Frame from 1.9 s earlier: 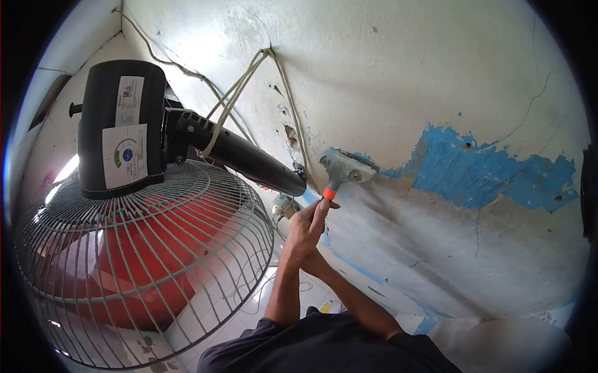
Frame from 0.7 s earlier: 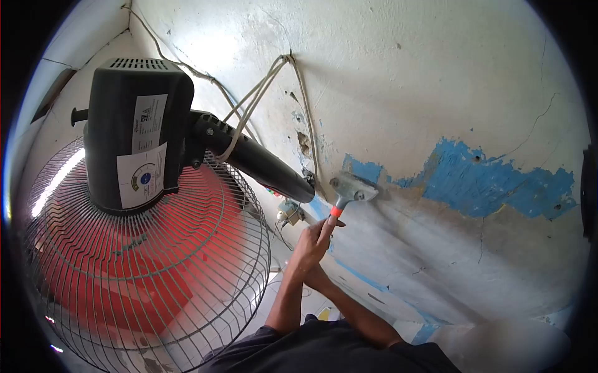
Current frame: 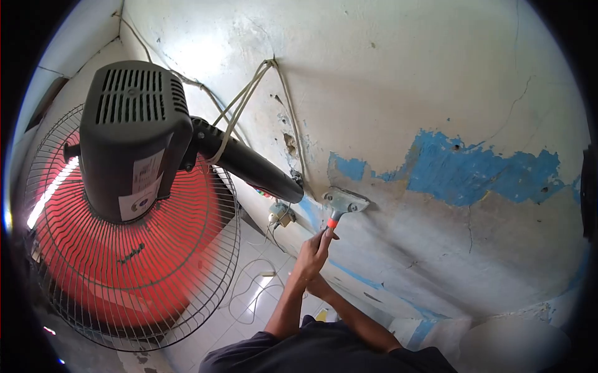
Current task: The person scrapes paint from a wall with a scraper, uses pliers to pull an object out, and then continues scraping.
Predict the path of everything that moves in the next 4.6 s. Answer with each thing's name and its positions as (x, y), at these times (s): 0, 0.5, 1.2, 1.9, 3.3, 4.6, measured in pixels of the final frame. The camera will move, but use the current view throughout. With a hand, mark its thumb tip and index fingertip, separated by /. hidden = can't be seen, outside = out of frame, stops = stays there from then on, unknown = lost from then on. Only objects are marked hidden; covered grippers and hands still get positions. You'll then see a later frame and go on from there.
paint scraper with orange and black handle: (333, 224) (340, 218) (342, 217) (341, 217) (334, 209) (330, 203)
left hand: (330, 231)/(333, 239) (338, 227)/(341, 237) (340, 226)/(340, 242) (338, 223)/(339, 242) (333, 213)/(326, 238) (328, 208)/(318, 228)
right hand: (293, 273)/(296, 256) (299, 280)/(296, 267) (297, 282)/(300, 271) (298, 281)/(300, 275) (292, 264)/(293, 257) (278, 256)/(282, 242)

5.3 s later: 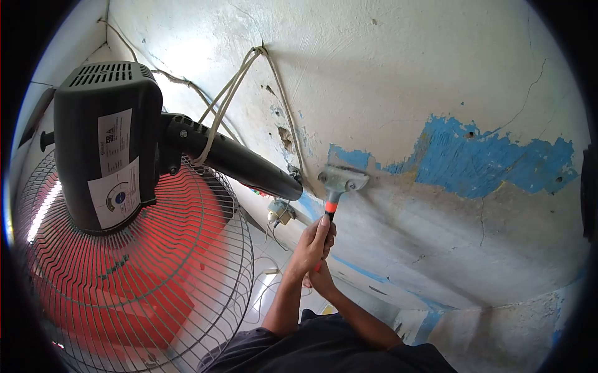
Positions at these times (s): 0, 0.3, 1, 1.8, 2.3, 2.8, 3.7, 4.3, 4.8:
paint scraper with orange and black handle: (331, 208) (329, 207) (331, 197) (335, 188) (336, 201) (338, 211) (335, 211) stops
left hand: (324, 218)/(333, 235) (324, 217)/(333, 236) (325, 206)/(336, 227) (331, 198)/(339, 222) (330, 210)/(337, 236) (331, 216)/(339, 244) (327, 216)/(337, 243) stops
right hand: (302, 263)/(304, 269) (306, 268)/(310, 277) (311, 263)/(311, 272) (311, 258)/(313, 270) (308, 268)/(311, 277) (311, 272)/(314, 285) stops

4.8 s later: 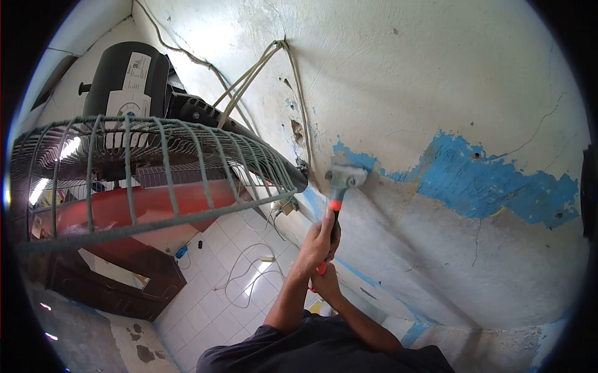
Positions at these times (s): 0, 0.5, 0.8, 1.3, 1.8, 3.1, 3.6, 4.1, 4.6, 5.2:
paint scraper with orange and black handle: (335, 206) (333, 194) (335, 197) (335, 206) (334, 197) (336, 206) (333, 197) (336, 206) (334, 183) (348, 224)
left hand: (329, 208)/(333, 238) (325, 197)/(332, 229) (327, 200)/(331, 231) (326, 205)/(329, 237) (325, 202)/(329, 235) (329, 206)/(329, 241) (323, 196)/(323, 234) (327, 204)/(327, 240) (323, 183)/(330, 220) (343, 228)/(363, 237)
right hand: (307, 263)/(309, 278) (311, 263)/(310, 272) (303, 257)/(305, 272) (303, 262)/(305, 276) (305, 258)/(308, 273) (304, 268)/(301, 277) (295, 261)/(295, 267) (303, 259)/(302, 267) (308, 254)/(306, 266) (369, 295)/(351, 292)

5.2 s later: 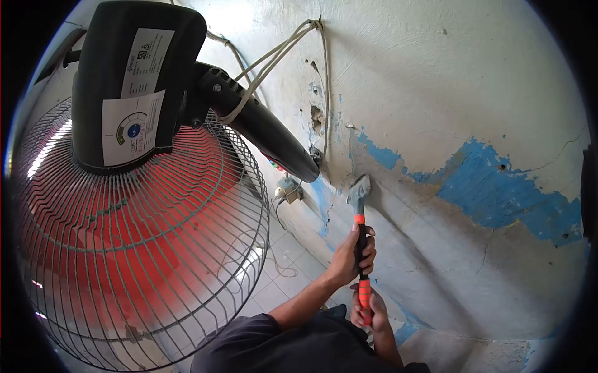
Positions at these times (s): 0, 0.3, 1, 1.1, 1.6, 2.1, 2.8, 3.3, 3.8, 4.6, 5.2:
paint scraper with orange and black handle: (360, 220) (361, 217) (360, 218) (357, 213) (363, 214) (360, 210) (361, 213) (360, 209) (356, 202) (364, 206) (358, 203)
left hand: (354, 224)/(373, 235) (356, 220)/(374, 235) (354, 220)/(370, 237) (351, 215)/(368, 232) (357, 215)/(374, 236) (354, 209)/(371, 229) (352, 205)/(369, 227) (354, 206)/(370, 227) (350, 198)/(367, 219) (358, 201)/(376, 225) (351, 198)/(369, 220)
right hand: (374, 295)/(355, 290) (381, 294)/(360, 305) (372, 291)/(353, 308) (373, 286)/(354, 303) (380, 286)/(358, 304) (384, 283)/(363, 302) (378, 283)/(355, 300) (383, 286)/(360, 304) (381, 277)/(359, 294) (386, 286)/(364, 303) (382, 280)/(359, 296)

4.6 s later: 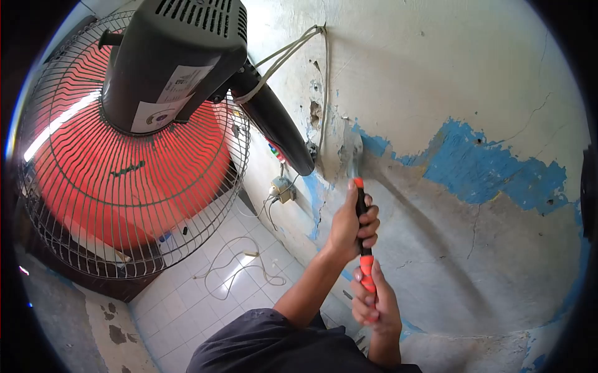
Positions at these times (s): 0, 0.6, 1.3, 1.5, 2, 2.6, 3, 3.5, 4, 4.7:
paint scraper with orange and black handle: (358, 185) (352, 182) (350, 189) (357, 197) (349, 193) (354, 202) (354, 205) (349, 198) stops
left hand: (352, 181)/(369, 204) (346, 179)/(362, 200) (343, 185)/(359, 207) (349, 191)/(365, 214) (341, 191)/(358, 211) (346, 202)/(360, 222) (348, 203)/(363, 222) (342, 198)/(358, 218) stops
right hand: (381, 262)/(359, 280) (376, 257)/(354, 273) (373, 258)/(354, 274) (375, 268)/(354, 282) (372, 263)/(352, 277) (367, 272)/(347, 286) (371, 271)/(352, 287) (367, 264)/(350, 280) (369, 264)/(351, 280) (374, 264)/(356, 280)

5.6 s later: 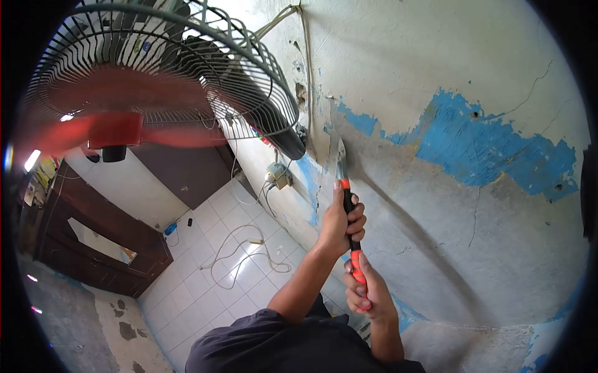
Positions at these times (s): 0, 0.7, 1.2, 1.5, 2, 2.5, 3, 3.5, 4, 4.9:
paint scraper with orange and black handle: (345, 185) (344, 183) (333, 173) (338, 176) (341, 206) (333, 212) (328, 199) (335, 206) (329, 198) (330, 199)
left hand: (335, 179)/(354, 200) (337, 178)/(355, 198) (324, 170)/(343, 190) (330, 173)/(348, 193) (334, 202)/(348, 224) (327, 206)/(337, 227) (321, 194)/(334, 214) (328, 202)/(340, 222) (322, 194)/(337, 212) (325, 196)/(339, 215)
right hand: (366, 250)/(349, 267) (369, 250)/(352, 269) (359, 242)/(342, 260) (361, 245)/(343, 263) (350, 266)/(332, 282) (335, 259)/(322, 274) (338, 248)/(331, 269) (344, 256)/(335, 277) (348, 248)/(337, 268) (342, 254)/(329, 272)

